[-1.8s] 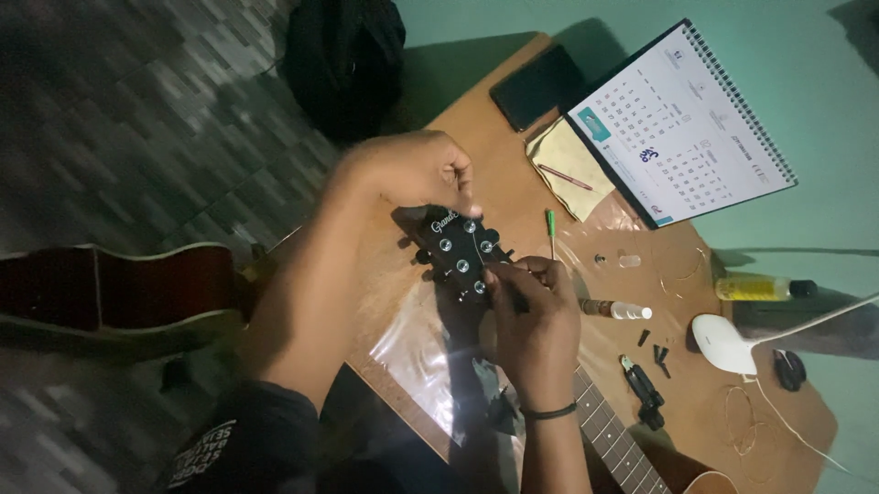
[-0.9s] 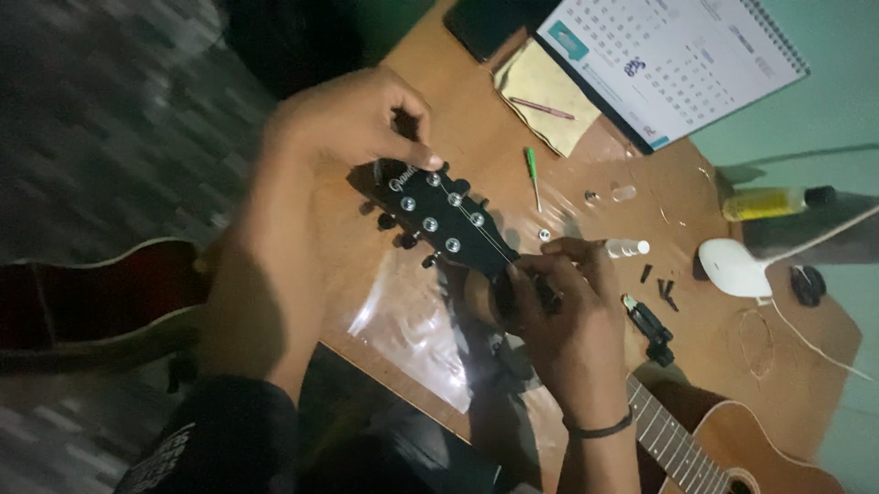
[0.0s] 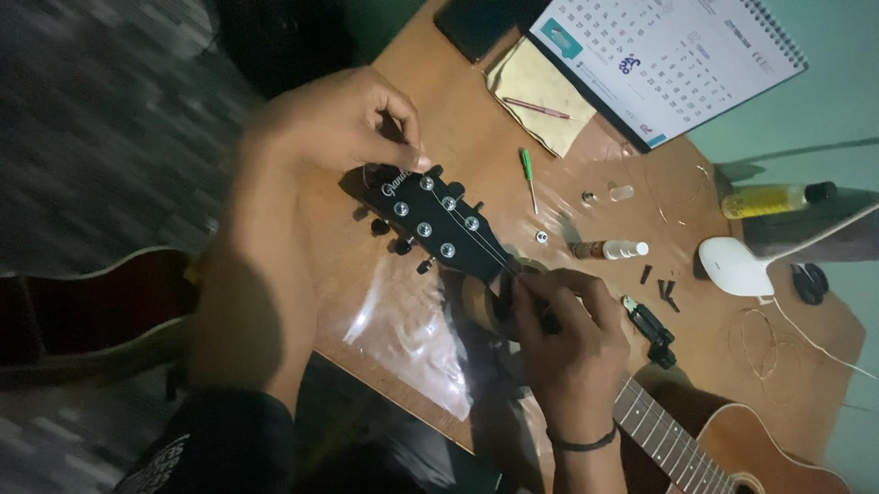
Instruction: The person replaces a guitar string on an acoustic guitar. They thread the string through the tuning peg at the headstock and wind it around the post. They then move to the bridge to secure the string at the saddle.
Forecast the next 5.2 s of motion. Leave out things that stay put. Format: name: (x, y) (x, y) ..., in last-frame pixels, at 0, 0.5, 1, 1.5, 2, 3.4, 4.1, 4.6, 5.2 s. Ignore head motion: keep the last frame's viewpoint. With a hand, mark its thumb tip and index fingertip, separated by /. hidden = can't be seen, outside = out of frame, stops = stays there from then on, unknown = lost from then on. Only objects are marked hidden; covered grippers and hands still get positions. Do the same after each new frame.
guitar string: (464, 226) (463, 224) (446, 214) (447, 211) (447, 213) (432, 188) stops
left hand: (427, 171)/(415, 163) (426, 169)/(420, 162) (425, 172)/(423, 163) (429, 174)/(428, 161) (435, 174)/(433, 162) (429, 165)/(428, 164) (430, 175)/(426, 170) (432, 179)/(427, 175) (430, 183)/(423, 178)
right hand: (522, 288)/(526, 282) (513, 275)/(513, 271) (450, 154)/(457, 178) (434, 161)/(440, 181) (445, 147)/(453, 188) (433, 200)/(438, 198) (433, 201)/(437, 197) (438, 199)/(443, 197) (435, 195)/(437, 193)

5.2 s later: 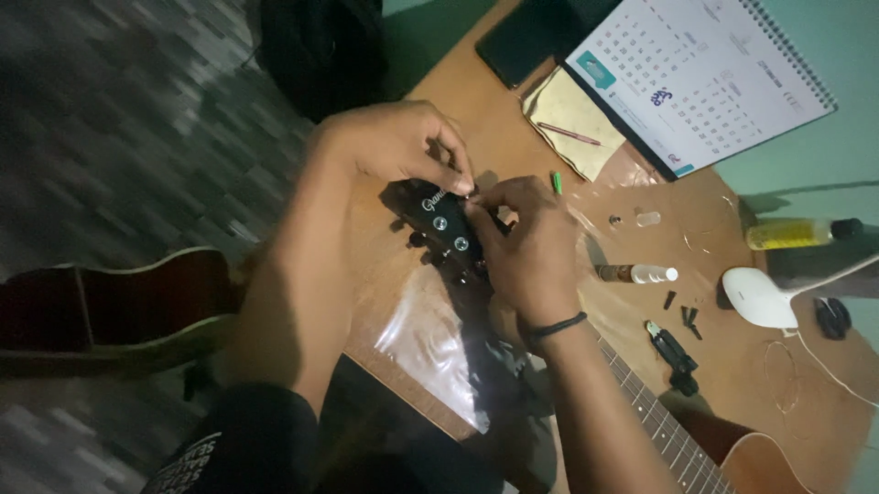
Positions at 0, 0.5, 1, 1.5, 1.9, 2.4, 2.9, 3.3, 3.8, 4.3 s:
guitar string: (467, 200) (466, 200) (466, 200) (469, 203) (468, 200) (471, 202) (467, 199) (488, 221) stops
left hand: (468, 196)/(459, 190) (468, 195)/(463, 188) (471, 190)/(462, 182) (469, 187)/(461, 182) (467, 191)/(461, 183) (469, 190)/(464, 182) (469, 194)/(474, 180) (477, 196)/(468, 188) stops
right hand: (471, 207)/(473, 206) (473, 212)/(476, 208) (475, 207)/(478, 207) (476, 212)/(477, 209) (477, 209)/(475, 205) (478, 208)/(482, 206) (478, 209)/(478, 205) (491, 188)/(478, 194) (503, 185)/(499, 176) (489, 191)/(480, 200)

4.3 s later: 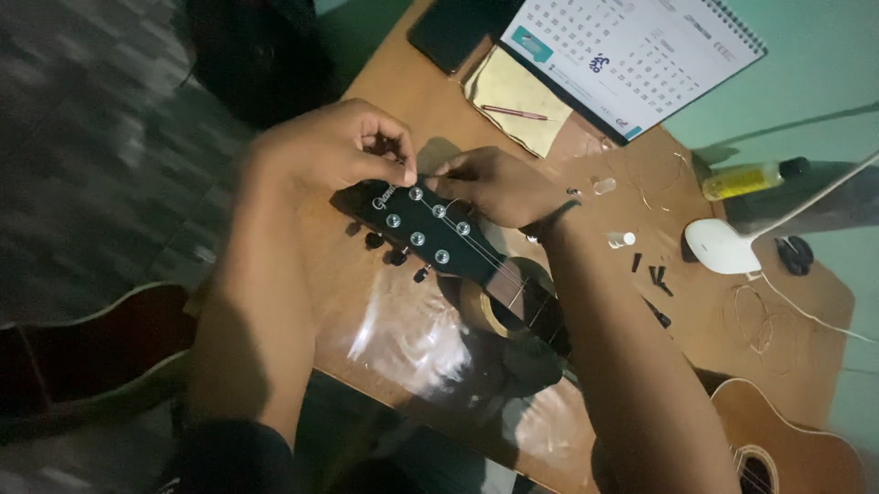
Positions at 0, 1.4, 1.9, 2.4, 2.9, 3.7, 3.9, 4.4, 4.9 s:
guitar string: (438, 215) (439, 217) (438, 217) (440, 219) (438, 219) (439, 216) (440, 218) (439, 216) (430, 195)
right hand: (436, 184)/(431, 194) (435, 169)/(425, 180) (431, 149)/(415, 182) (437, 143)/(414, 187) (444, 151)/(437, 195) (423, 168)/(423, 184) (421, 166)/(423, 182) (434, 184)/(424, 184) (430, 196)/(431, 184)

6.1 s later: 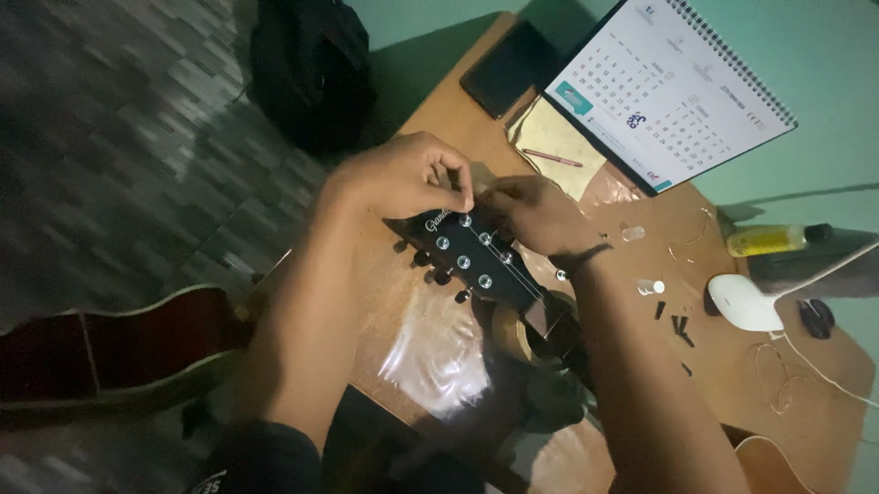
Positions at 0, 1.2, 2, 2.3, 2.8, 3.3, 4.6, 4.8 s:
left hand: (479, 208)/(472, 207) (470, 197)/(462, 205) (472, 205)/(461, 205) (470, 205)/(458, 207) (469, 207)/(452, 207) (468, 192)/(440, 203) (454, 188)/(428, 200) (456, 188)/(427, 200)
right hand: (485, 204)/(475, 209) (470, 198)/(466, 202) (469, 205)/(465, 211) (472, 215)/(471, 223) (458, 208)/(475, 227) (493, 217)/(485, 219) (470, 211)/(479, 225) (456, 206)/(485, 226)

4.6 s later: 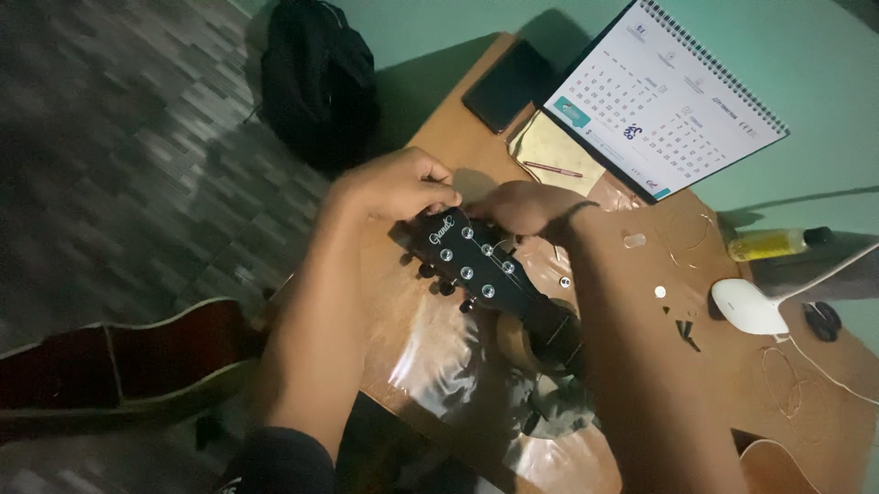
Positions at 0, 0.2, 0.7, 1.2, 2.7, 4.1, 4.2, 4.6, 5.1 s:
left hand: (458, 197)/(433, 210) (460, 198)/(432, 210) (458, 199)/(434, 212) (457, 202)/(432, 213) (469, 197)/(443, 212) (463, 221)/(468, 196) stops
right hand: (474, 220)/(483, 233) (461, 215)/(489, 234) (467, 219)/(484, 230) (463, 211)/(481, 229) (544, 300)/(556, 287) (488, 235)/(484, 244) (490, 235)/(483, 242) (493, 236)/(484, 234) (495, 230)/(485, 232)

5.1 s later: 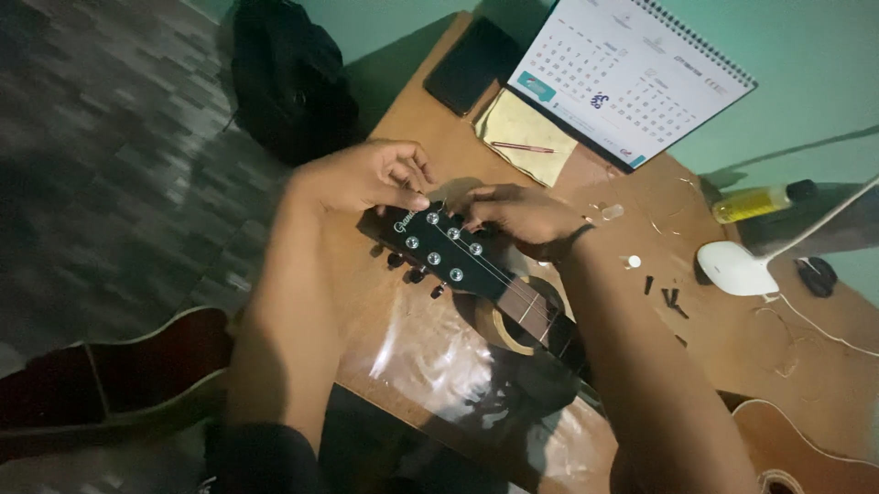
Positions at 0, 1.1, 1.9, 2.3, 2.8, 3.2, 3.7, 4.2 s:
thin coiled guitar string: (669, 204) (669, 204) (669, 204) (669, 204) (671, 206) (673, 208) outside (843, 370)
left hand: (427, 212)/(429, 185) (633, 450)/(657, 403) outside/(751, 492) (759, 468)/(752, 428) (852, 285)/(769, 248) (722, 222)/(699, 228) outside outside
right hand: (464, 216)/(455, 219) outside outside outside/(778, 491) outside outside outside outside

